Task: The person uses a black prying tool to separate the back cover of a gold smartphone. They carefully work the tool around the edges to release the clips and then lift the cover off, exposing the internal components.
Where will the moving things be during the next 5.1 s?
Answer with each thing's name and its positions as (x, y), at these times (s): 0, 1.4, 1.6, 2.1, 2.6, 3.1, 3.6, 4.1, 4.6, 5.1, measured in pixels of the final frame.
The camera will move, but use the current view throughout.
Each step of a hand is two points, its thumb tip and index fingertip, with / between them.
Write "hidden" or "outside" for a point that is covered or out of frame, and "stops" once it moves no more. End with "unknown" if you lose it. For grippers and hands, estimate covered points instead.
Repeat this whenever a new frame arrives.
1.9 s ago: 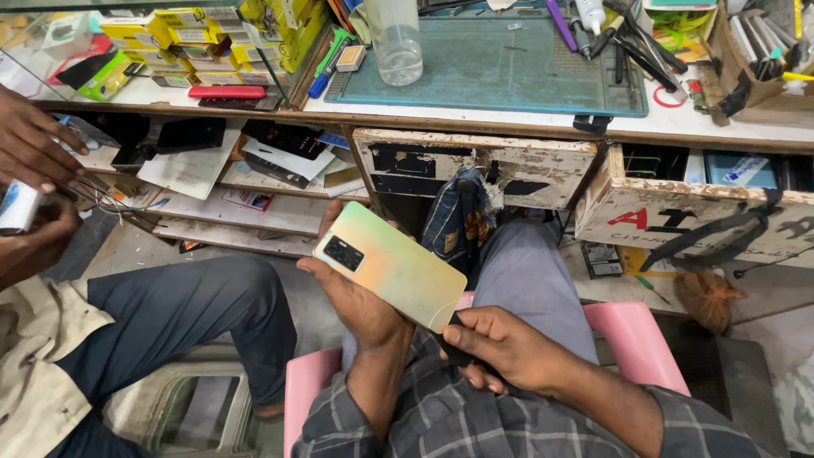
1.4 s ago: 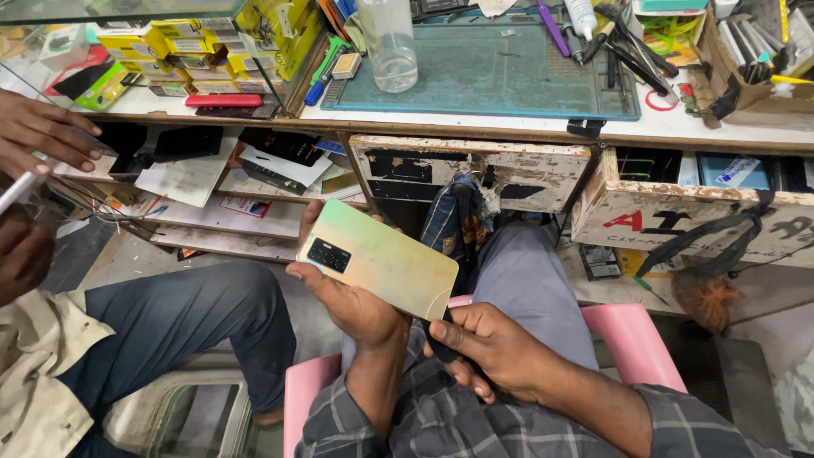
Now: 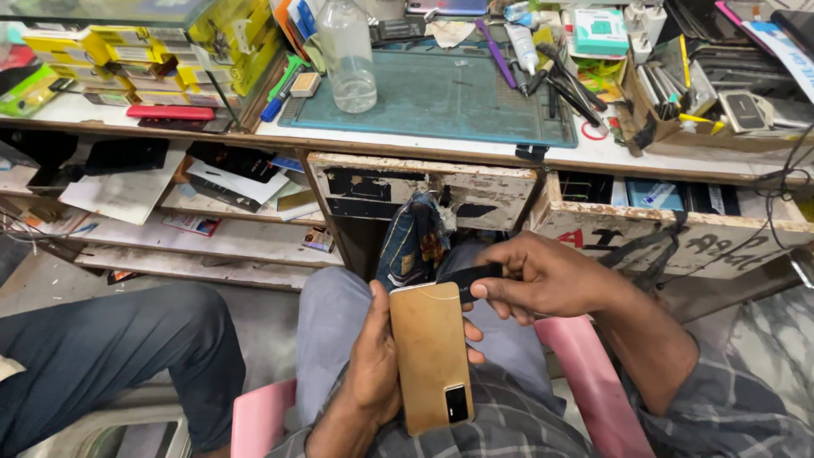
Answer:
gold smartphone body: (431, 358) (434, 353) (425, 351) (426, 356) (433, 357) (433, 354) (435, 357) (429, 347) (404, 333) (418, 338)
gold phone back cover: (431, 358) (434, 353) (425, 351) (426, 356) (433, 357) (433, 354) (435, 357) (429, 347) (404, 333) (420, 336)
black prying tool: (473, 279) (486, 322) (470, 323) (473, 327) (477, 335) (475, 329) (477, 337) (469, 316) (504, 318) (478, 290)
left hand: (370, 284)/(461, 301) (384, 287)/(449, 276) (370, 288)/(435, 272) (373, 288)/(440, 278) (383, 288)/(450, 282) (381, 286)/(447, 277) (386, 289)/(452, 281) (371, 285)/(436, 268) (340, 281)/(393, 251) (388, 269)/(420, 262)
right hand: (474, 293)/(481, 301) (475, 335)/(475, 345) (468, 326)/(469, 336) (468, 336)/(475, 336) (467, 345)/(478, 356) (464, 339)/(465, 342) (466, 354)/(475, 359) (470, 318)/(465, 319) (516, 317)/(513, 322) (487, 299)/(485, 280)

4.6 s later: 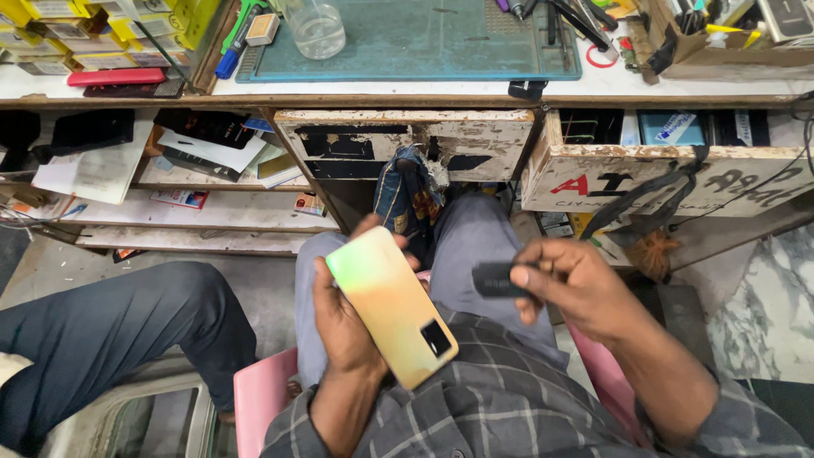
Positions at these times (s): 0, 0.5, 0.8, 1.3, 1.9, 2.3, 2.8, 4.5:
gold smartphone body: (392, 307) (409, 309) (426, 313) (423, 305) (388, 303) (381, 309) (376, 290) (392, 261)
gold phone back cover: (392, 307) (411, 306) (432, 313) (434, 305) (402, 296) (395, 302) (388, 282) (404, 248)
black prying tool: (501, 280) (471, 253) (445, 252) (438, 238) (362, 118) (275, 72) (267, 69) outside
white and blue packet: hidden hidden hidden (172, 129) (172, 129) (242, 28) (245, 25) hidden
left hand: (316, 258)/(373, 219) (369, 239)/(407, 226) (415, 239)/(433, 230) (411, 240)/(426, 232) (375, 257)/(373, 230) (366, 260)/(367, 238) (355, 245)/(359, 229) (362, 218)/(363, 210)
right hand: (514, 278)/(511, 284) (481, 262)/(478, 241) (453, 248)/(447, 246) (453, 237)/(446, 235) (353, 110)/(358, 120) (260, 110)/(261, 31) (273, 66)/(254, 41) (485, 28)/(487, 20)

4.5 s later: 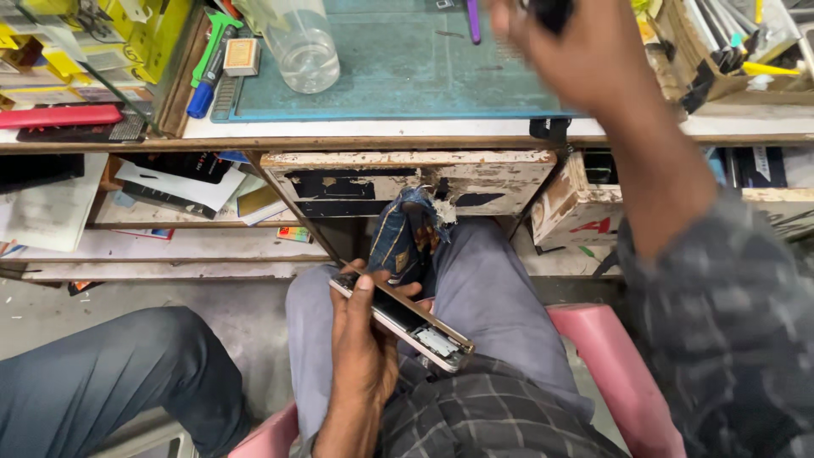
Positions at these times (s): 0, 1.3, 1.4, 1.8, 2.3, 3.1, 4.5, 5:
gold smartphone body: (399, 323) (421, 402) (420, 405) (419, 401) (408, 395) (425, 425) (440, 439) (442, 438)
gold phone back cover: (412, 307) (438, 372) (437, 375) (439, 375) (408, 395) (426, 427) (440, 440) (444, 439)
black prying tool: (549, 13) (578, 455) (579, 456) (577, 450) (551, 395) (494, 319) (499, 398) (498, 412)
left hand: (363, 278)/(361, 260) (361, 370)/(347, 292) (360, 371)/(348, 293) (368, 368)/(348, 294) (333, 335)/(385, 280) (374, 387)/(422, 311) (373, 374)/(448, 328) (382, 369)/(457, 330)
right hand: (513, 64)/(512, 53) (529, 421)/(536, 409) (527, 423)/(534, 409) (527, 422)/(531, 407) (519, 394)/(523, 371) (492, 340)/(491, 350) (485, 431)/(487, 425) (487, 440)/(490, 435)

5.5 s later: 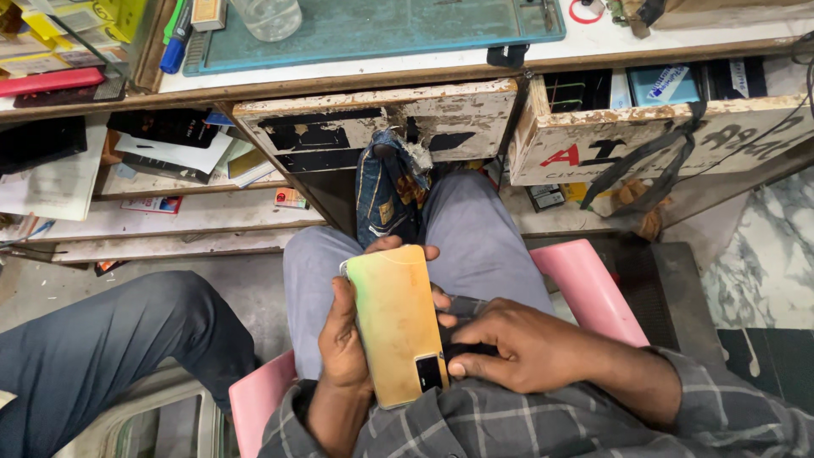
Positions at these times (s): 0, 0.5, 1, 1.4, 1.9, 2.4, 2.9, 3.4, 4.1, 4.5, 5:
gold smartphone body: (394, 327) (390, 321) (386, 307) (404, 307) (433, 298) (451, 225) (439, 262) (434, 262) (431, 270) (427, 270) (421, 266)
gold phone back cover: (396, 327) (390, 321) (386, 307) (404, 307) (433, 300) (452, 223) (443, 262) (442, 261) (441, 264) (445, 265) (438, 262)
black prying tool: (471, 352) (488, 287) (628, 15) outside outside stops
left hand: (332, 277)/(396, 239) (324, 264)/(378, 227) (320, 255)/(370, 220) (343, 245)/(400, 219) (342, 238)/(448, 236) (354, 269)/(418, 202) (446, 256)/(424, 212) (438, 257)/(414, 205) (430, 268)/(419, 217) (425, 270)/(420, 216) (433, 273)/(414, 214)
right hand: (454, 372)/(470, 367) (481, 295)/(484, 304) (634, 20)/outside outside (459, 294)/(399, 287) (482, 266)/(450, 179) (456, 285)/(432, 252) (454, 276)/(431, 251) (449, 283)/(436, 252) (450, 295)/(443, 252) (443, 305)/(445, 240)

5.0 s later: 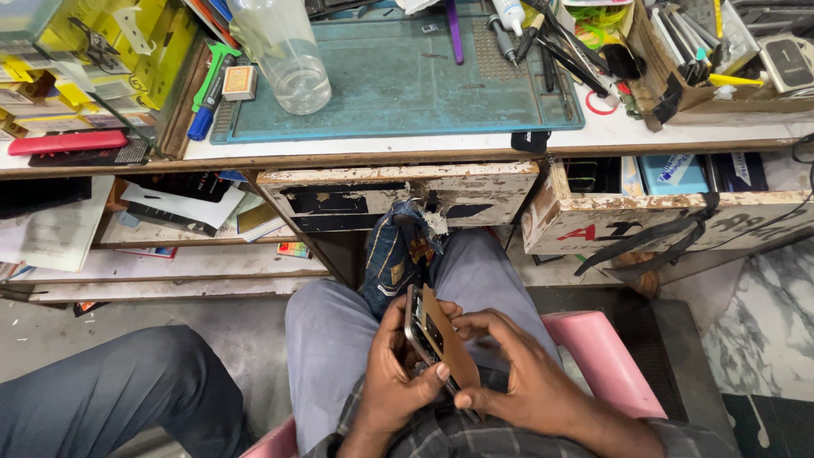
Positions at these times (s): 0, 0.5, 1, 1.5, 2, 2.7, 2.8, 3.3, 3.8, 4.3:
gold smartphone body: (436, 352) (459, 340) (465, 347) (472, 350) (464, 340) (453, 350) (450, 351) (434, 357) (408, 357) (403, 355)
gold phone back cover: (453, 346) (470, 327) (481, 321) (493, 325) (481, 316) (481, 318) (490, 322) (497, 347) (501, 347) (501, 330)
left hand: (451, 365)/(427, 293) (483, 380)/(448, 296) (493, 375)/(455, 299) (495, 379)/(460, 301) (486, 371)/(452, 292) (460, 359)/(443, 284) (448, 357)/(441, 288) (411, 330)/(460, 317) (376, 322)/(435, 288) (402, 335)/(420, 285)
right hand: (459, 396)/(459, 322) (487, 354)/(481, 323) (497, 341)/(499, 319) (506, 336)/(513, 330) (510, 347)/(494, 297) (467, 318)/(468, 255) (465, 320)/(467, 255) (471, 315)/(458, 274) (503, 294)/(472, 272) (523, 273)/(477, 241)

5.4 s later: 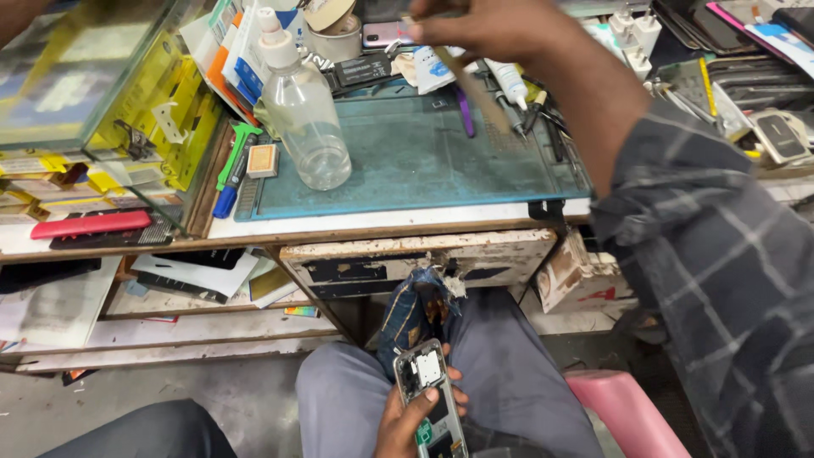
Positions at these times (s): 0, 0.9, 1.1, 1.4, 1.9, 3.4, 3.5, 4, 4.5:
gold smartphone body: (431, 407) (424, 378) (429, 378) (449, 398) (469, 443) (457, 440) (457, 440) (464, 445) (470, 448)
gold phone back cover: (468, 87) (357, 108) (383, 113) stops
left hand: (433, 389)/(440, 352) (391, 349)/(435, 326) (379, 340)/(446, 320) (399, 344)/(478, 341) (421, 377)/(498, 388) (384, 383)/(484, 369) (383, 383)/(483, 370) (392, 393)/(473, 366) (411, 391)/(474, 394)
right hand: (417, 37)/(417, 20) (350, 128)/(328, 99) (391, 115)/(375, 86) (476, 298)/(460, 283) (487, 373)/(482, 363) (513, 355)/(501, 343) (513, 357)/(502, 348) (453, 431)/(450, 407) (457, 435)/(465, 416)

